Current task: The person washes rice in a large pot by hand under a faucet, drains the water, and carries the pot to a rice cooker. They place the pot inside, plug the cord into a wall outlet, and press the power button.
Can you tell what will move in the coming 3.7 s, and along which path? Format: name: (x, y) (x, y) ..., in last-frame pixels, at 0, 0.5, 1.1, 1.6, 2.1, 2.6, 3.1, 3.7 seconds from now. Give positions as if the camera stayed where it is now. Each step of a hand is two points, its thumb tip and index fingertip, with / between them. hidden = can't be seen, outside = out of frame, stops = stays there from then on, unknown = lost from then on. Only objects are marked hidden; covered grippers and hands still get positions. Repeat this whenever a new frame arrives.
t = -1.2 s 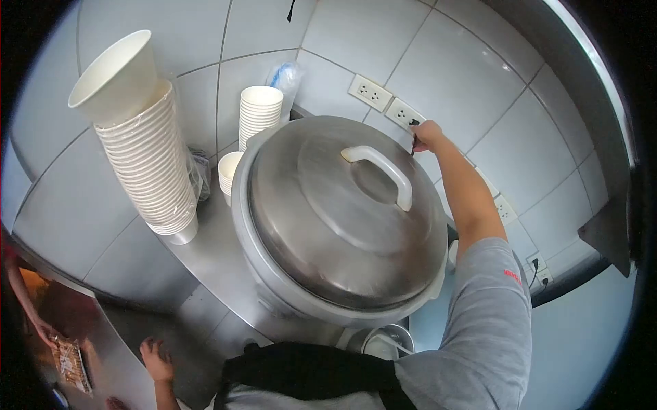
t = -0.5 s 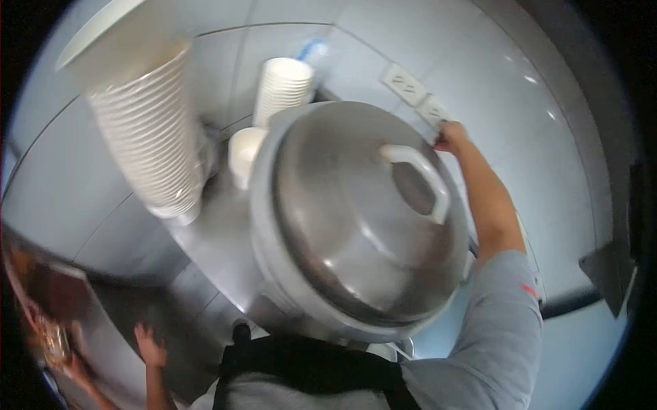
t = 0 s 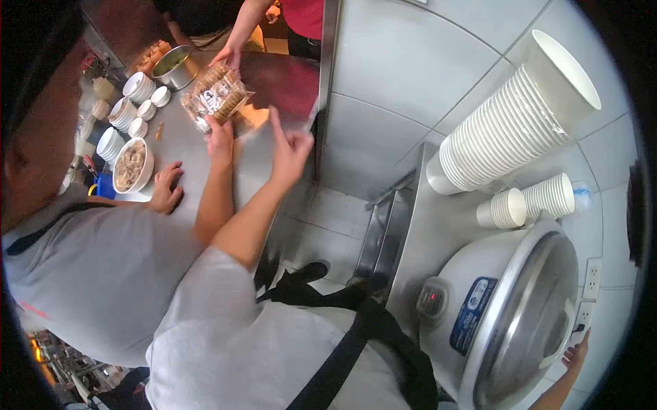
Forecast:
left hand: (309, 136)/(272, 110) (394, 255)/(396, 250) (427, 298)/(430, 286) (427, 299)/(428, 287) (405, 270)/(404, 271) (328, 271)/(333, 263) (400, 286)/(424, 256) (423, 341)/(451, 308)
right hand: (585, 334)/(578, 344) (533, 407)/(555, 388) outside outside outside outside outside outside

